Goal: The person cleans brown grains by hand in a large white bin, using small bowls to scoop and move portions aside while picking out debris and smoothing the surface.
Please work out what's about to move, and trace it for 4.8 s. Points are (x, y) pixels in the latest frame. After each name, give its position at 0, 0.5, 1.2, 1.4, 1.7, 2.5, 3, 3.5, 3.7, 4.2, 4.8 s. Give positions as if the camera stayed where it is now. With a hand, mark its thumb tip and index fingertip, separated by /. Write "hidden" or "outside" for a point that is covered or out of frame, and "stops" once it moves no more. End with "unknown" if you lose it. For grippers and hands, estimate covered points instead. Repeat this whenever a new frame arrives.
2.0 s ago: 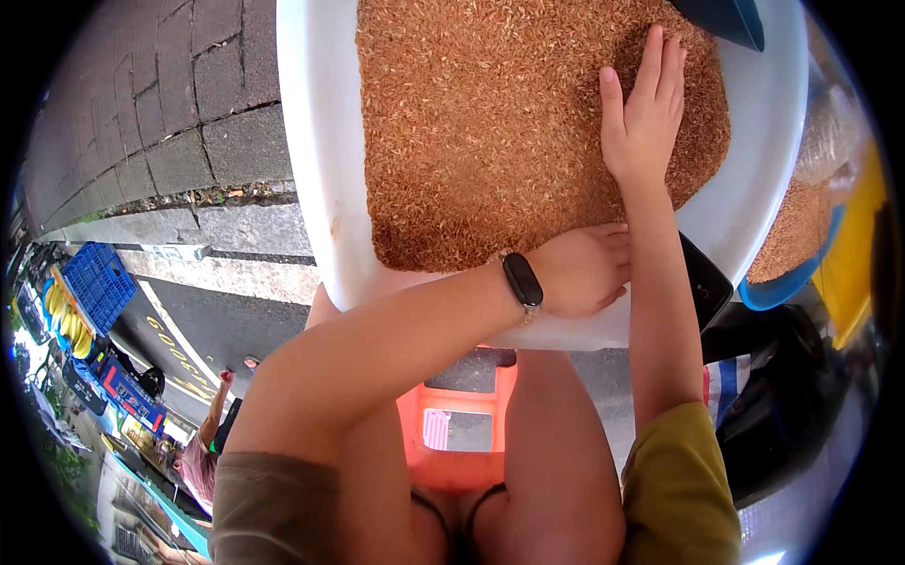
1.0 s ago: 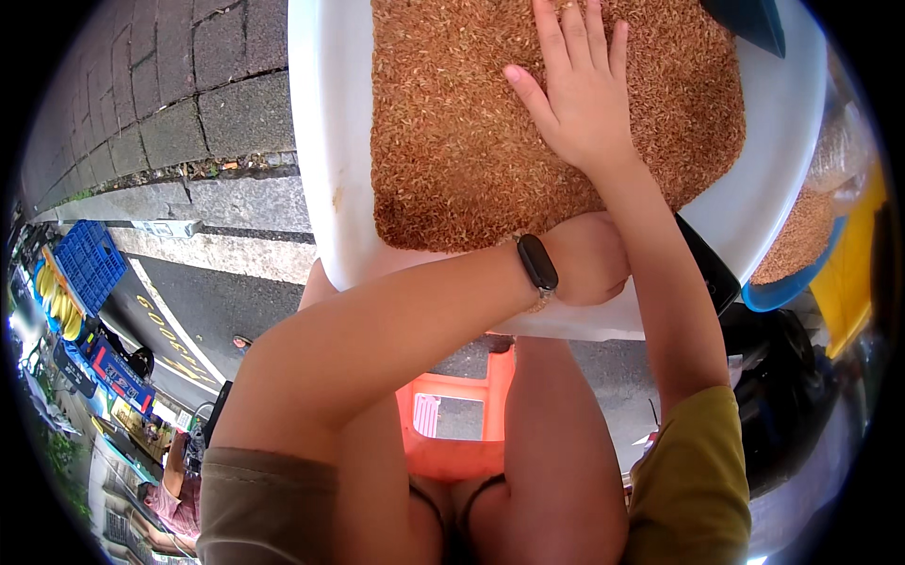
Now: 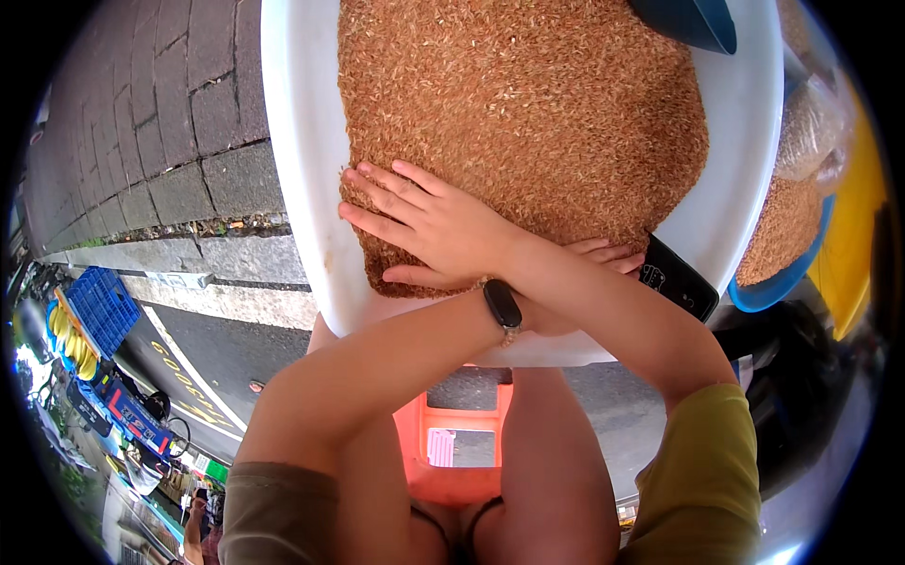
right hand: (386, 278)/(344, 205) (389, 179)/(378, 109) (586, 73)/(604, 34) (634, 80)/(653, 48) (683, 96)/(688, 65) (616, 87)/(626, 47) (365, 187)/(382, 96) (347, 230)/(341, 131) (344, 222)/(338, 122) unknown

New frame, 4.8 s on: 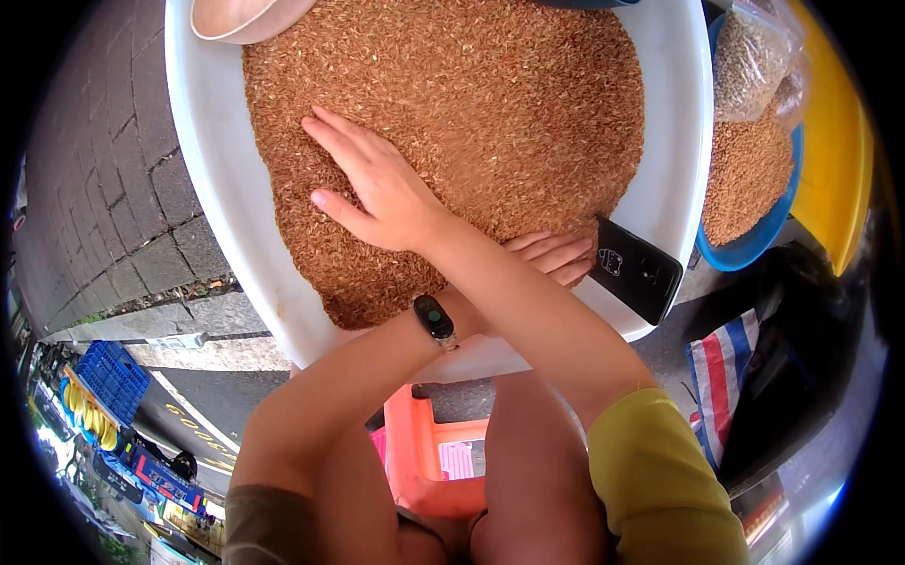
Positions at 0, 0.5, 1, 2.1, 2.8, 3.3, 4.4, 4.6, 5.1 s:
brown grains: (444, 134) (434, 136) (440, 132) (436, 142) (431, 148) (429, 146) (431, 135) (429, 135) (441, 123)
left hand: (563, 300)/(590, 261) (553, 295)/(576, 268) (563, 304)/(588, 258) (557, 294)/(579, 268) (558, 292)/(581, 268) (555, 291)/(588, 263) (553, 294)/(573, 266) (568, 273)/(590, 230) (549, 289)/(571, 251)
right hand: (316, 198)/(309, 124) (470, 83)/(483, 40) (305, 250)/(294, 153) (414, 113)/(402, 70) (595, 73)/(577, 57) (625, 74)/(617, 44) (526, 73)/(565, 30) (514, 82)/(557, 35) (318, 189)/(321, 129)

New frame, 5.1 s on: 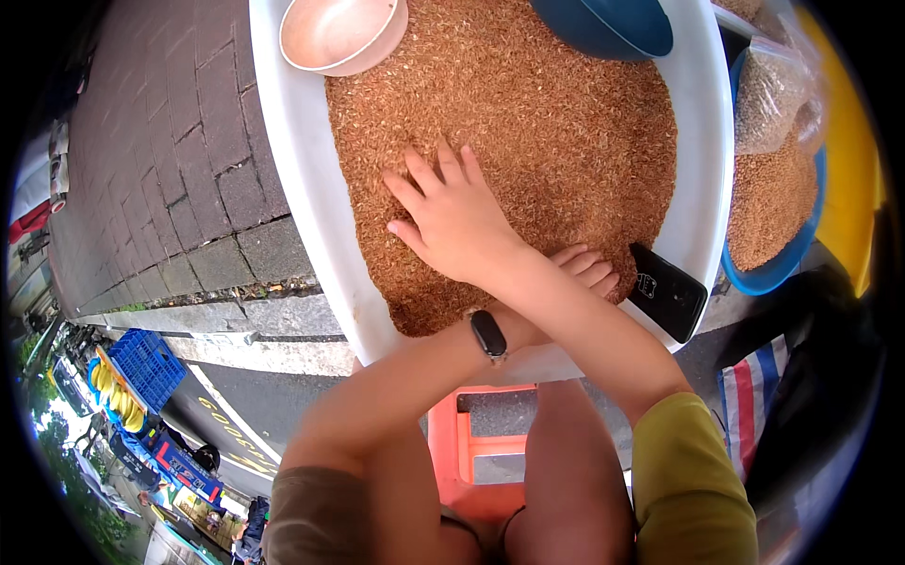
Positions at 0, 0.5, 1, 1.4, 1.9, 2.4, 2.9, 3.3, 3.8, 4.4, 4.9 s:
brown grains: (502, 155) (509, 203) (501, 224) (501, 224) (501, 224) (501, 224) (499, 189) (502, 183) (500, 172) (492, 164) (499, 152)
left hand: (592, 309)/(613, 275) (291, 291)/(310, 275) (286, 326)/(295, 317) (291, 310)/(290, 298) (285, 329)/(315, 313) (362, 335)/(403, 315) (400, 283)/(404, 291) (414, 251)/(442, 253) (420, 244)/(455, 241) (411, 221)/(450, 205) (397, 189)/(419, 164)
right hand: (397, 209)/(401, 156) (618, 279)/(614, 254) (625, 297)/(617, 283) (626, 239)/(624, 221) (616, 229)/(626, 207) (600, 254)/(584, 244) (586, 275)/(564, 279) (554, 251)/(529, 243) (563, 233)/(531, 226) (542, 215)/(510, 203) (620, 189)/(577, 167)

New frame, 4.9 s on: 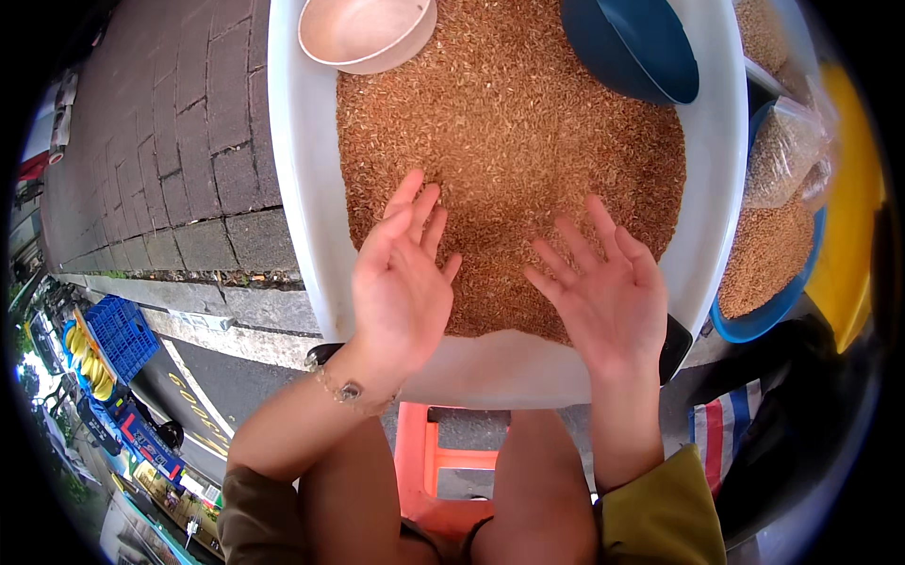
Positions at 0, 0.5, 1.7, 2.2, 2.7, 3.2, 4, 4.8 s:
brown grains: (509, 177) (508, 192) (511, 207) (508, 219) (502, 203) (507, 179) (504, 176) (499, 184)
left hand: (399, 202)/(424, 176) (411, 265)/(407, 267) (416, 257)/(438, 258) (434, 244)/(471, 249) (407, 206)/(457, 195) (391, 268)/(398, 252) (431, 261)/(451, 264) (433, 188)/(462, 177)
right hand: (625, 231)/(583, 200) (605, 287)/(588, 285) (567, 250)/(535, 247) (535, 241)/(489, 252) (582, 213)/(532, 188) (590, 277)/(576, 257) (510, 255)/(493, 263) (566, 213)/(552, 178)

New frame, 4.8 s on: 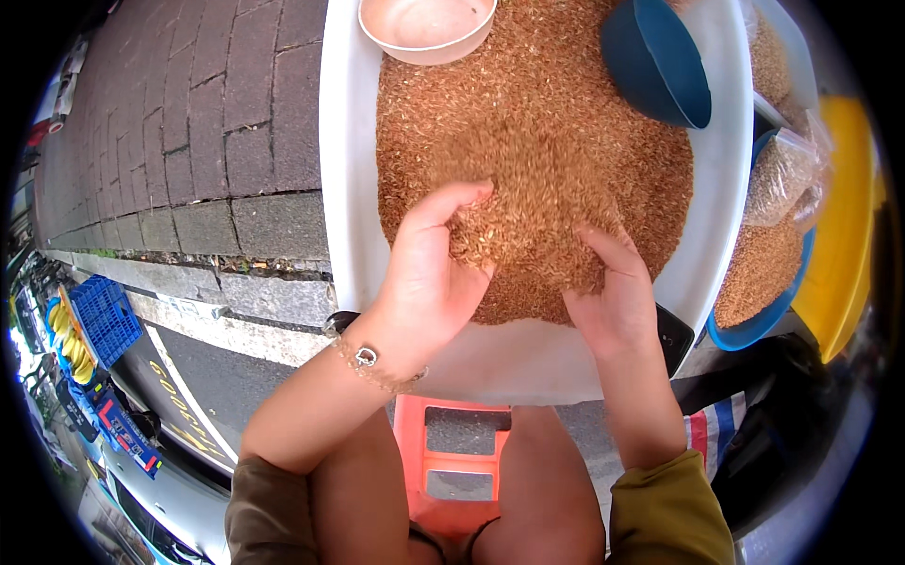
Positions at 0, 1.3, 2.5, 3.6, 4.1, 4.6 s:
left hand: (474, 182)/(497, 175) (448, 224)/(472, 225) (462, 253)/(468, 253) (511, 186)/(507, 135) (453, 211)/(416, 180) (459, 240)/(456, 242)
right hand: (592, 216)/(577, 185) (512, 242)/(482, 239) (535, 272)/(542, 262) (543, 191)/(581, 128) (602, 231)/(632, 195) (542, 247)/(525, 250)

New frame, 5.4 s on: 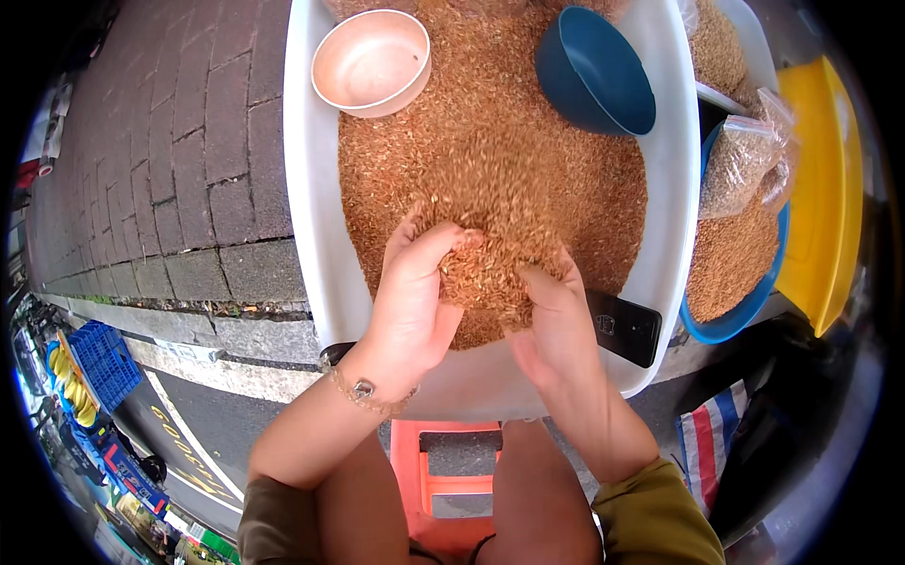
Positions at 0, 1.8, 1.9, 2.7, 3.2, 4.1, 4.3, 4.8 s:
brown grains: (491, 198) (481, 241) (483, 239) (484, 222) (481, 220) (477, 221) (486, 220) (500, 216)
left hand: (455, 221)/(466, 188) (441, 229)/(478, 210) (440, 230)/(478, 210) (428, 231)/(470, 206) (433, 225)/(445, 198) (437, 287)/(409, 241) (450, 310)/(425, 256) (466, 306)/(442, 259)
right hand: (507, 261)/(511, 214) (480, 221)/(470, 202) (482, 222)/(470, 203) (486, 218)/(469, 201) (487, 220)/(467, 202) (470, 240)/(465, 201) (469, 237)/(473, 194) (524, 299)/(525, 264)

